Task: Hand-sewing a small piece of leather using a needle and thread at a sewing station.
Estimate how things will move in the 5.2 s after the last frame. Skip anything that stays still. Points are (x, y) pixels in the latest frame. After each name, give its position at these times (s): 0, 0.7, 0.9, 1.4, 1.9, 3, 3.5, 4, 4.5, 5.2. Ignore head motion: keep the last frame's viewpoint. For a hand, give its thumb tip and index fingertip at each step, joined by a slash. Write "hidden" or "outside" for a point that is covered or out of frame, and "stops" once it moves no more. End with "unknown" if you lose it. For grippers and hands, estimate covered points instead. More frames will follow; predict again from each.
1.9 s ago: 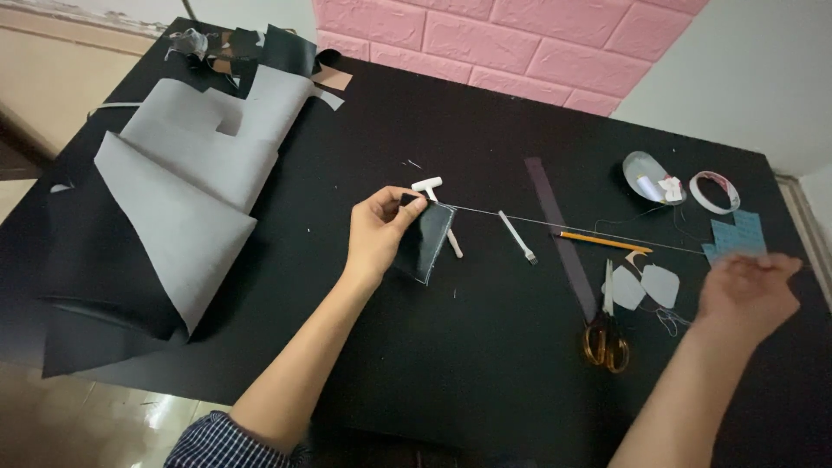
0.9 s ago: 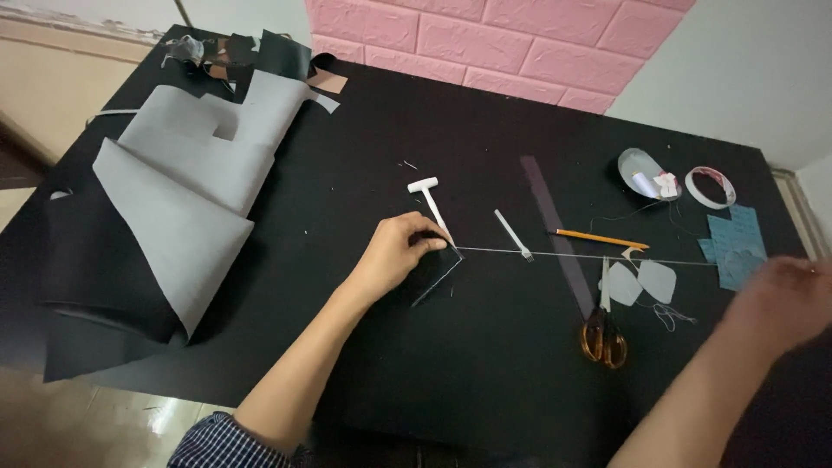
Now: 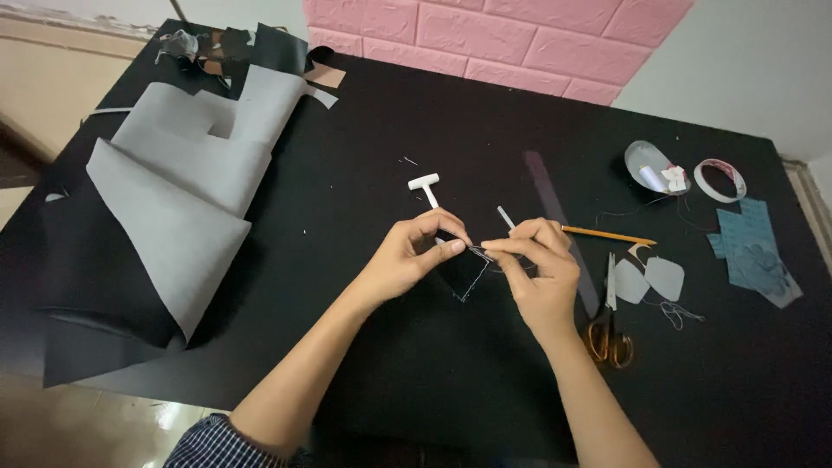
small black stitched leather piece: (460, 269) (461, 271) (457, 284) (451, 301) (449, 290) (462, 295) (456, 299) (478, 288) (482, 291) (455, 250)
needle with white thread: (482, 251) (481, 254) (478, 260) (474, 267) (474, 252) (476, 252) (474, 255) (486, 255) (489, 258) (473, 243)
left hand: (464, 246)/(471, 240) (467, 251)/(473, 246) (469, 258)/(473, 253) (475, 267)/(476, 267) (466, 249)/(471, 250) (465, 253)/(470, 261) (467, 254)/(474, 262) (484, 266)/(486, 250) (488, 274)/(490, 263) (466, 241)/(464, 234)
right hand: (488, 248)/(486, 248) (487, 251)/(483, 257) (487, 253)/(484, 260) (481, 258)/(479, 267) (479, 256)/(474, 254) (490, 262)/(474, 257) (476, 266)/(469, 259) (495, 246)/(497, 254) (489, 256)/(502, 271) (470, 251)/(471, 280)

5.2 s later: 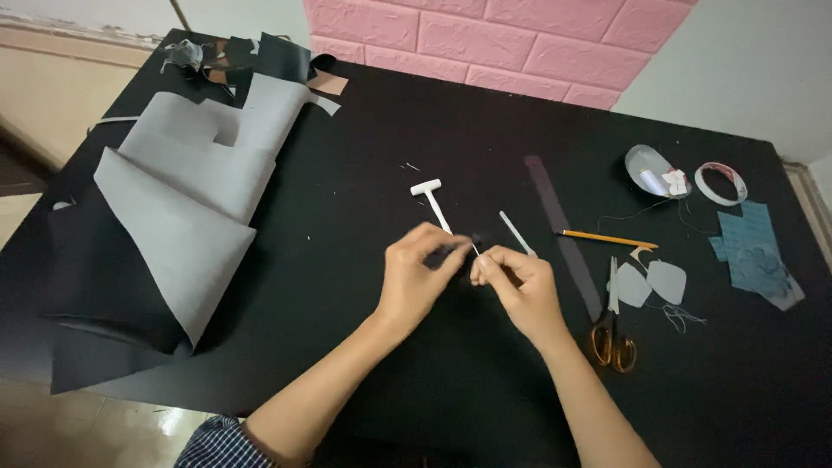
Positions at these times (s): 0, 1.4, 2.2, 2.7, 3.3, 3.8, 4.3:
small black stitched leather piece: (458, 256) (386, 211) (470, 268) stops
needle with white thread: (476, 250) (532, 218) (480, 253) (482, 251) (481, 253) (484, 250) (479, 255)
left hand: (469, 247)/(467, 241) (371, 185)/(375, 189) (473, 249)/(472, 237) (475, 253)/(473, 240) (476, 253)/(474, 240) (474, 257)/(480, 246) (472, 256)/(475, 252)
right hand: (473, 257)/(474, 286) (775, 232)/(781, 235) (492, 258)/(484, 251) (494, 261)/(485, 249) (492, 260)/(484, 246) (492, 259)/(483, 248) (485, 262)/(474, 262)

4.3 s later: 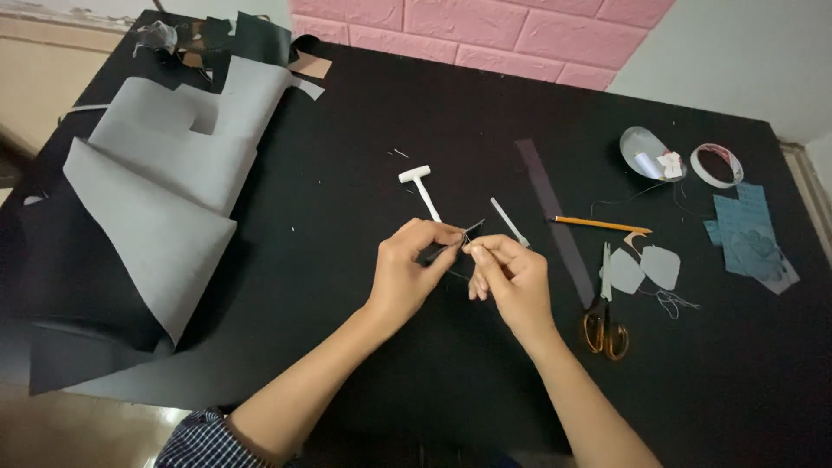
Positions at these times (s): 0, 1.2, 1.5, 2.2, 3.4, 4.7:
left hand: (459, 244)/(461, 241) (468, 260)/(467, 257) (466, 262)/(465, 258) (467, 244)/(462, 230) (463, 237)/(463, 227) (460, 249)/(466, 243)

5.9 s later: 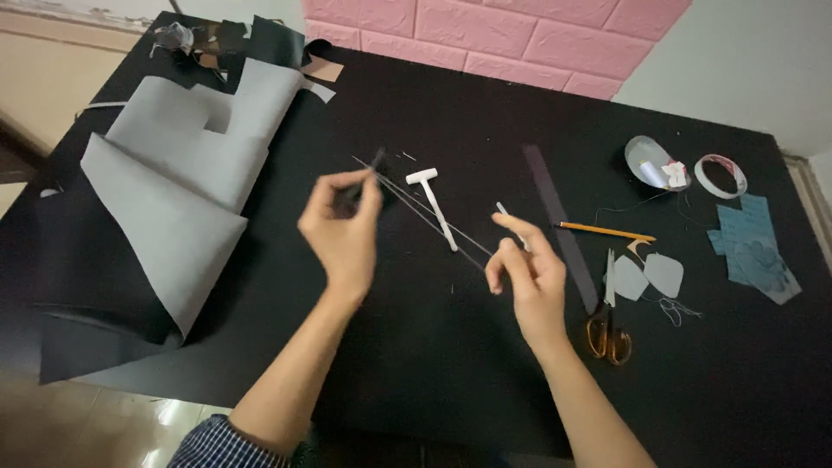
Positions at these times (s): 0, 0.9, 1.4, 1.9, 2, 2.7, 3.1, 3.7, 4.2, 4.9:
small black stitched leather piece: (360, 186) (466, 281) (459, 274) (460, 275) (459, 270) (466, 263) (470, 265) (465, 272) stops
needle with white thread: (429, 214) (484, 260) (565, 231) (580, 256) (593, 258) (586, 275) (523, 274) (485, 255) stops
left hand: (367, 181)/(367, 175) (473, 264)/(480, 262) (469, 259)/(471, 245) (460, 253)/(468, 233) (460, 250)/(467, 235) (466, 250)/(469, 241) (476, 257)/(475, 228) (474, 252)/(474, 220) (475, 253)/(474, 221) (467, 255)/(466, 228)
right hand: (503, 245)/(493, 220) (496, 249)/(492, 251) (689, 217)/(679, 213) (766, 261)/(764, 247) (780, 272)/(774, 276) (795, 231)/(787, 233) (528, 230)/(528, 227) (496, 247)/(487, 249) (495, 248)/(484, 250) (490, 252)/(481, 256)

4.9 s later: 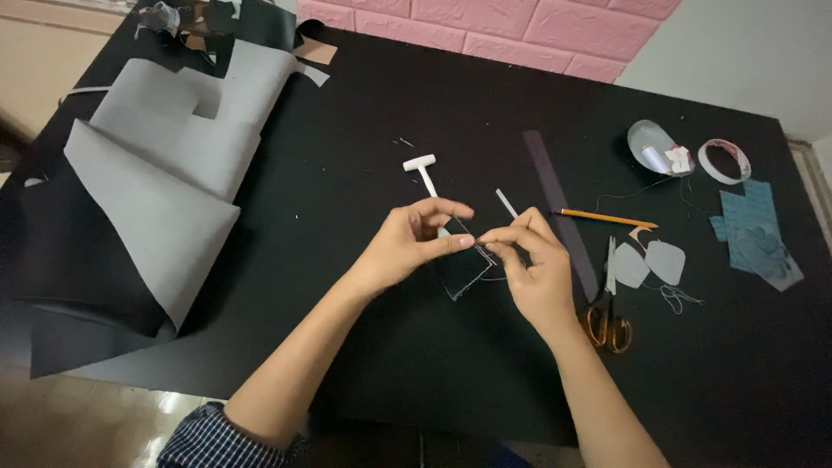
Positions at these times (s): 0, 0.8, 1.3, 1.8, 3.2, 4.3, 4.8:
small black stitched leather piece: (462, 264) (449, 277) (444, 276) (447, 274) (463, 286) (461, 233) (416, 215)
needle with white thread: (480, 244) (478, 253) (474, 245) (474, 246) (476, 243) (474, 232) (474, 188)
left hand: (466, 243)/(466, 215) (469, 257)/(464, 255) (470, 245)/(463, 247) (469, 245)/(468, 243) (475, 244)/(476, 255) (466, 229)/(466, 222) (407, 188)/(406, 187)
right hand: (490, 239)/(481, 244) (483, 243)/(476, 254) (478, 247)/(472, 247) (481, 245)/(475, 245) (475, 251)/(474, 247) (476, 240)/(471, 264) (532, 216)/(524, 215)

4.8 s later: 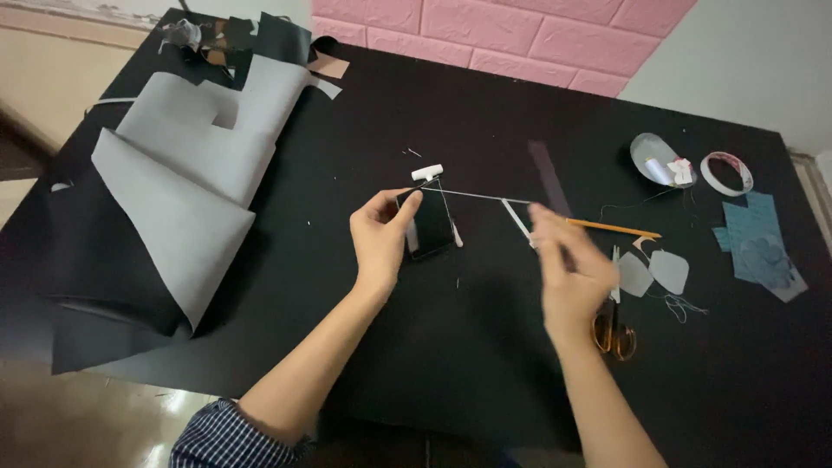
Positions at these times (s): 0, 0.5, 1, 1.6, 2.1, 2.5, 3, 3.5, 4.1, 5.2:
small black stitched leather piece: (425, 222) (432, 212) (403, 244) (429, 232) (424, 199) (395, 190) (462, 216) (466, 237) (473, 242) (474, 243)
needle with white thread: (481, 196) (497, 237) (423, 265) (431, 248) (485, 218) (518, 217) (530, 267) (474, 230) (480, 227) (482, 228)
left hand: (417, 196)/(415, 195) (447, 208)/(435, 205) (421, 199)/(428, 196) (404, 189)/(410, 191) (414, 188)/(401, 188) (370, 174)/(371, 189) (447, 188)/(451, 189) (466, 212)/(468, 207) (477, 223)/(481, 215) (479, 224)/(483, 216)
right hand: (537, 224)/(529, 223) (603, 215)/(578, 222) (455, 272)/(437, 271) (449, 280)/(448, 289) (603, 211)/(583, 204) (748, 256)/(736, 235) (644, 186)/(665, 174) (485, 229)/(479, 222) (492, 230)/(484, 220) (492, 234)/(484, 220)

